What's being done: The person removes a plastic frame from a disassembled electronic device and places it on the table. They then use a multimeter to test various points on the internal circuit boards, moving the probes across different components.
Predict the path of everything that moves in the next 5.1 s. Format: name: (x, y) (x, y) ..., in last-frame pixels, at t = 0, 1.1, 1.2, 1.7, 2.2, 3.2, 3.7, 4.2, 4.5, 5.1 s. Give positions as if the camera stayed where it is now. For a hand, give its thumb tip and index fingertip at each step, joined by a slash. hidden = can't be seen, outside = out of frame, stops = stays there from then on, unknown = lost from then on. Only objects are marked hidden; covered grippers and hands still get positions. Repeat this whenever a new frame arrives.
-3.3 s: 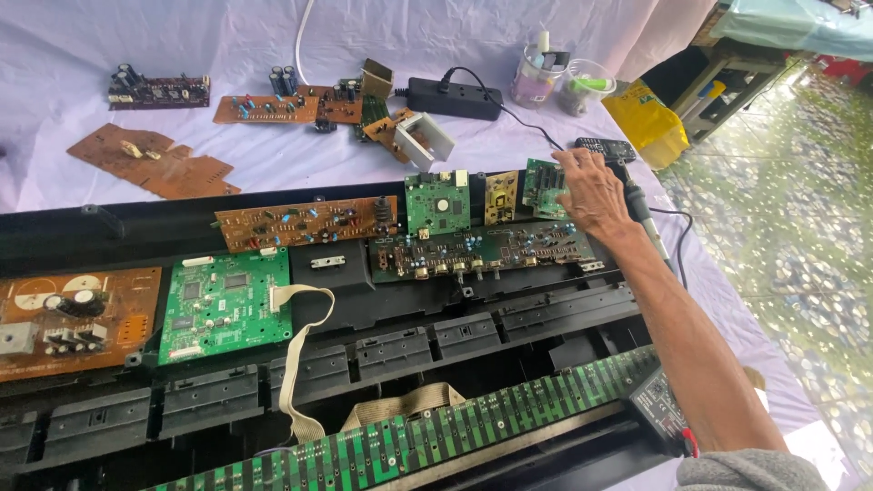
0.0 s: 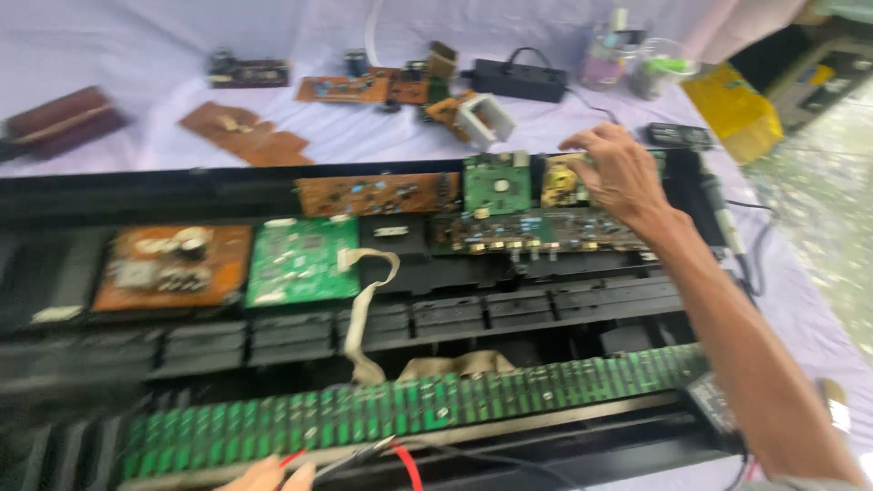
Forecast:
red multimeter probe: (291, 460) (360, 358) (362, 326) (463, 245) (482, 244) (512, 227) (484, 226) (485, 226) (492, 220) (457, 233)
black multimeter probe: (344, 461) (396, 464) (384, 425) (442, 328) (274, 270) (387, 239) (379, 247) (390, 249) stops
left hand: (305, 481)/(293, 474) (349, 454)/(349, 452) (340, 419)/(340, 411) (412, 329)/(416, 309) (263, 276)/(256, 278) (374, 248)/(373, 242) stops
right hand: (570, 163)/(563, 150) (396, 403)/(384, 372) (410, 371)/(405, 342) (472, 264)/(464, 253) (505, 257)/(498, 245) (527, 229)/(528, 223) (501, 223)/(498, 226) (504, 220)/(502, 223) (516, 209)/(510, 214) (474, 228)/(473, 235)

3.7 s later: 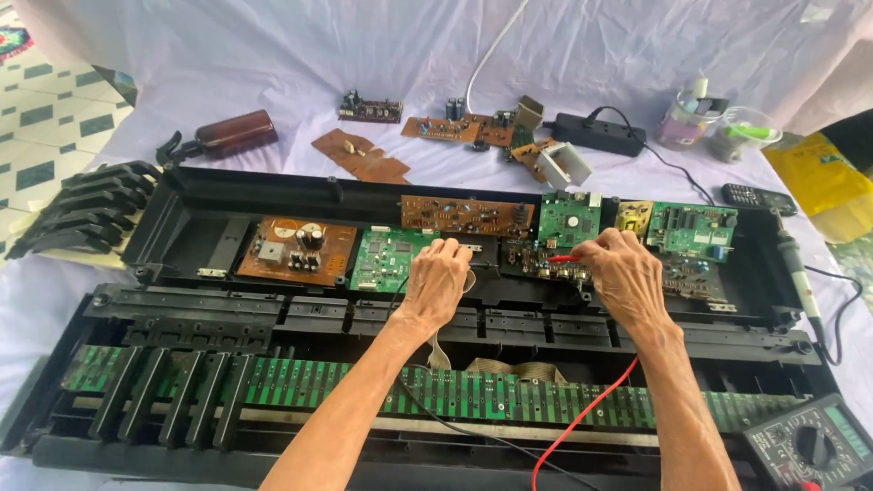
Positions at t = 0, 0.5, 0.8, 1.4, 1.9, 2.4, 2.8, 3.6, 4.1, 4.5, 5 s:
red multimeter probe: (566, 258) (567, 258) (574, 254) (542, 260) (541, 259) (574, 255) (563, 259) (594, 255) (575, 260) stops
black multimeter probe: (468, 265) (476, 268) (477, 266) (477, 265) (476, 266) (487, 271) (488, 272) (492, 261) (501, 263) stops
left hand: (461, 269)/(463, 264) (466, 271)/(466, 268) (464, 268)/(467, 266) (465, 267)/(466, 264) (461, 273)/(466, 265) (472, 275)/(473, 273) (475, 276)/(477, 271) (482, 266)/(483, 261) (487, 268)/(490, 262) stops
right hand: (583, 257)/(579, 260) (586, 255)/(583, 258) (598, 247)/(591, 251) (558, 257)/(556, 264) (559, 261)/(556, 261) (593, 263)/(591, 266) (580, 264)/(581, 264) (608, 254)/(610, 254) (592, 262)/(590, 262) stops

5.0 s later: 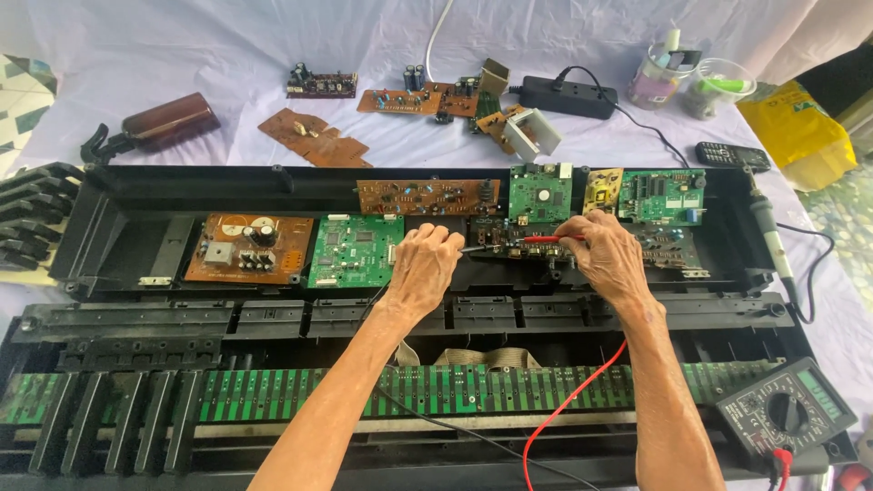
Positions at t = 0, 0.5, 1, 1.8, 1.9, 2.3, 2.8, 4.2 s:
red multimeter probe: (543, 240) (534, 236) (530, 233) (529, 236) (529, 236) (531, 238) (536, 239) (782, 414)
black multimeter probe: (469, 250) (464, 243) (463, 244) (467, 243) (470, 243) (462, 245) (464, 246) (810, 388)
left hand: (455, 255)/(457, 251) (452, 250)/(451, 247) (452, 250)/(451, 246) (452, 252)/(455, 247) (449, 252)/(451, 248) (450, 254)/(451, 246) (451, 254)/(452, 244) (699, 473)/(741, 365)
right hand: (559, 240)/(559, 238) (550, 242)/(549, 237) (548, 237)/(546, 231) (548, 241)/(547, 238) (547, 239)/(547, 238) (547, 244)/(551, 243) (550, 242)/(551, 241) (787, 440)/(750, 401)

